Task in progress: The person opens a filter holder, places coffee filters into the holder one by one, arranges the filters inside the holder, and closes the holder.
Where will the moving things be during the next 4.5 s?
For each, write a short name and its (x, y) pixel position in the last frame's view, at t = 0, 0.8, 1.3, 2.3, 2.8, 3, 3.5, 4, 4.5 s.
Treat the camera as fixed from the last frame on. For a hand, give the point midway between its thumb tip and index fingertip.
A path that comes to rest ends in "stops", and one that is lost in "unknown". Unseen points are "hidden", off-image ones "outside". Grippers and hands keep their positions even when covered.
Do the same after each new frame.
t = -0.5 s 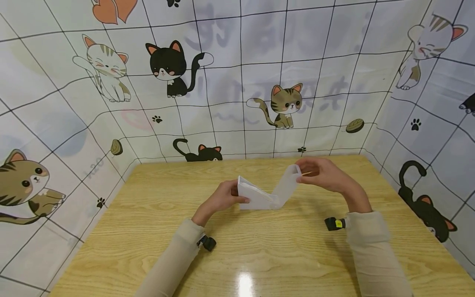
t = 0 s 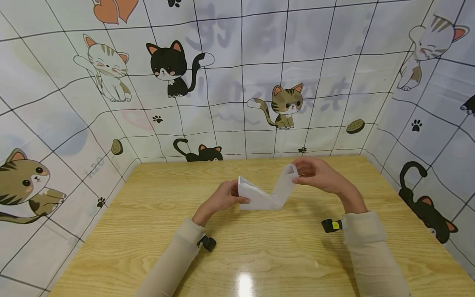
right hand: (295, 174) (289, 174) (287, 174) (281, 175) (278, 176) (277, 176) (274, 178) (271, 179) (270, 181)

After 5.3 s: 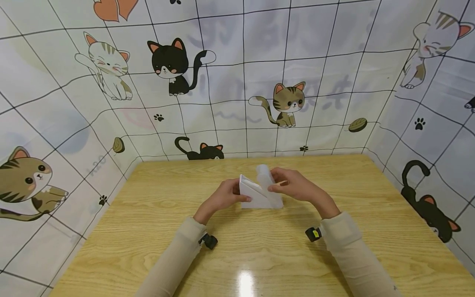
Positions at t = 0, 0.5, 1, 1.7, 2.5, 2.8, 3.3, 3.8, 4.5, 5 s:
right hand: (269, 183) (269, 185) (267, 186) (266, 187) (266, 189) stops

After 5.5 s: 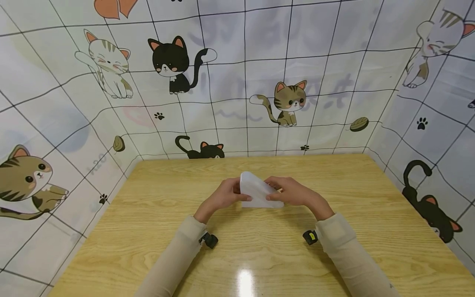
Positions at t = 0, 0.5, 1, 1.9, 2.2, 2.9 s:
right hand: (267, 192) (280, 186) (284, 183) (285, 180) (285, 181) (285, 184)

